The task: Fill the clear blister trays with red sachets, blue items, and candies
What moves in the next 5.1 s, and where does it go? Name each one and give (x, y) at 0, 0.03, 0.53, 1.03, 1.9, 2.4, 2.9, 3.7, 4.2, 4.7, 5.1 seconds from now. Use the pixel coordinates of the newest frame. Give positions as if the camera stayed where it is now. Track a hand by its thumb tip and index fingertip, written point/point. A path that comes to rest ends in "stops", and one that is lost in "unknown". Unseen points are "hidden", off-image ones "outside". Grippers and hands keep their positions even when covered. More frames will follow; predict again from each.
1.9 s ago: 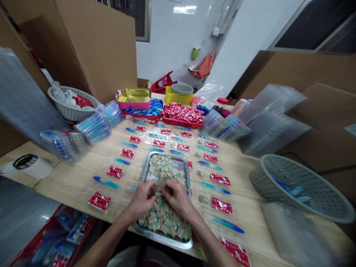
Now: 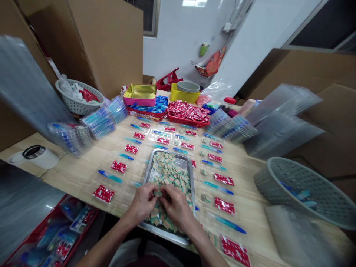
small bunch of tan and green candies: (159, 194) (158, 194) (157, 193) (158, 188) (164, 125) (161, 125) stops
small bunch of tan and green candies: hidden hidden hidden hidden hidden hidden hidden hidden (164, 165) (166, 191) (164, 190)
left hand: (153, 198)/(159, 195) (153, 198)/(158, 195) (154, 198)/(160, 194) (153, 197)/(162, 183) unknown
right hand: (164, 197)/(158, 194) (164, 197)/(158, 194) (164, 196)/(158, 194) (164, 194)/(156, 191) (161, 126)/(163, 127) (159, 125)/(161, 125) (158, 128)/(160, 127) (162, 164)/(159, 164) (166, 167)/(163, 165) (165, 192)/(165, 190) (165, 195)/(167, 192)

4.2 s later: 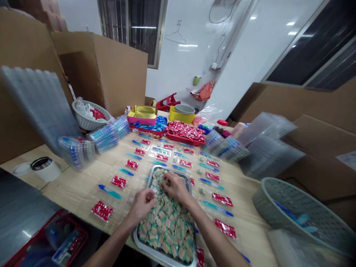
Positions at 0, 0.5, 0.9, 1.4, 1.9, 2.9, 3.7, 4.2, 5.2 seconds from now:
small bunch of tan and green candies: (164, 182) (165, 207) (164, 206) (164, 208) (167, 215) (164, 213) (152, 214) (149, 212) (165, 212)
left hand: (155, 200)/(156, 197) (165, 207)/(162, 207) (163, 208)/(159, 208) (162, 207)/(158, 208) (163, 209)/(158, 210) (161, 211)/(156, 211) (155, 212)/(151, 211) (150, 213)/(147, 211) (161, 217)/(164, 212)
right hand: (166, 183)/(163, 181) (165, 209)/(165, 207) (165, 212)/(167, 209) (168, 211)/(170, 210) (175, 216)/(177, 217) (171, 212)/(172, 210) (166, 203)/(160, 204) (161, 203)/(157, 205) (169, 217)/(164, 211)

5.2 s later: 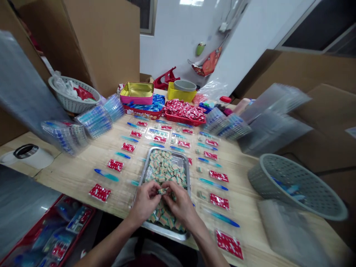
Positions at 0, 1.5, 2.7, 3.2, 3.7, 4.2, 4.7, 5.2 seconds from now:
small bunch of tan and green candies: (162, 191) (160, 189) (151, 135) stops
left hand: (158, 196)/(162, 192) (158, 196)/(163, 187) (154, 187)/(152, 184) unknown
right hand: (166, 195)/(161, 191) (164, 193)/(158, 194) (148, 138)/(150, 138) (135, 129)/(132, 122) (129, 127)/(130, 123) (162, 173)/(161, 174) (167, 180)/(163, 180) (164, 178)/(159, 179)

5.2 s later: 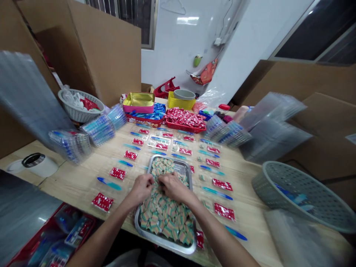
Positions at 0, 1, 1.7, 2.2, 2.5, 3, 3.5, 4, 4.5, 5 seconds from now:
small bunch of tan and green candies: hidden (157, 181) (165, 196) (166, 200) (166, 201) (162, 199) (166, 203) (163, 202) stops
left hand: (149, 186)/(153, 186) (151, 187)/(152, 187) (161, 201)/(164, 193) (163, 205)/(165, 201) (158, 205)/(163, 201) (156, 204)/(163, 202) (158, 209)/(166, 203) (160, 208)/(167, 203) (158, 208)/(166, 200) (159, 207)/(165, 198)
right hand: (166, 187)/(161, 188) (168, 188)/(162, 189) (168, 202)/(168, 201) (170, 204)/(168, 203) (172, 204)/(171, 205) (176, 204)/(171, 204) (171, 207)/(171, 211) (167, 205)/(165, 205) stops

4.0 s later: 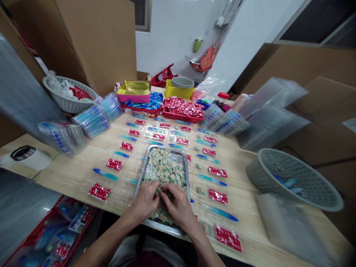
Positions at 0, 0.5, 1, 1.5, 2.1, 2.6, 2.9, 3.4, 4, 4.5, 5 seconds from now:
small bunch of tan and green candies: (159, 190) (158, 189) (160, 187) (159, 187) (154, 183) (143, 148) (142, 150) stops
left hand: (156, 196)/(163, 191) (154, 196)/(163, 188) (155, 195)/(161, 186) (157, 194)/(162, 186) (151, 195)/(158, 180) (141, 184)/(141, 177) (137, 180)/(137, 176) (139, 181)/(139, 177) (140, 182)/(143, 180) (142, 182)/(146, 182) (143, 186)/(148, 186)
right hand: (163, 192)/(161, 193) (163, 192)/(158, 193) (163, 192)/(160, 193) (163, 191)/(159, 193) (158, 190)/(154, 196) (145, 148)/(144, 148) (145, 149)/(143, 150) (144, 147)/(142, 149) (151, 159)/(150, 162) (155, 173)/(151, 177) (156, 177)/(152, 179)

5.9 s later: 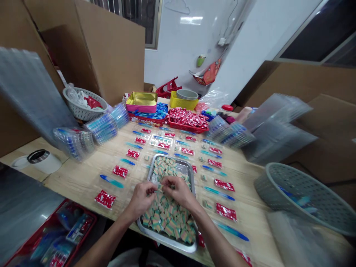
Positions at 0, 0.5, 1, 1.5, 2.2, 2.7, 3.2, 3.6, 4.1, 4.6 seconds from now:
small bunch of tan and green candies: (160, 187) (169, 193) (172, 197) (174, 198) (173, 202) (173, 202) (169, 197) (157, 194) (143, 170) (139, 177)
left hand: (153, 195)/(159, 193) (162, 201)/(167, 197) (166, 205)/(172, 199) (169, 200)/(172, 194) (167, 207)/(174, 202) (166, 206)/(177, 198) (165, 206)/(175, 192) (153, 204)/(156, 187) (132, 193)/(135, 194) (133, 194)/(140, 185)
right hand: (165, 189)/(162, 188) (176, 199)/(171, 197) (177, 204)/(174, 204) (177, 202)/(176, 198) (178, 207)/(176, 207) (177, 207)/(173, 203) (177, 205)/(166, 202) (161, 198)/(157, 200) (143, 170)/(142, 170) (140, 176)/(138, 177)

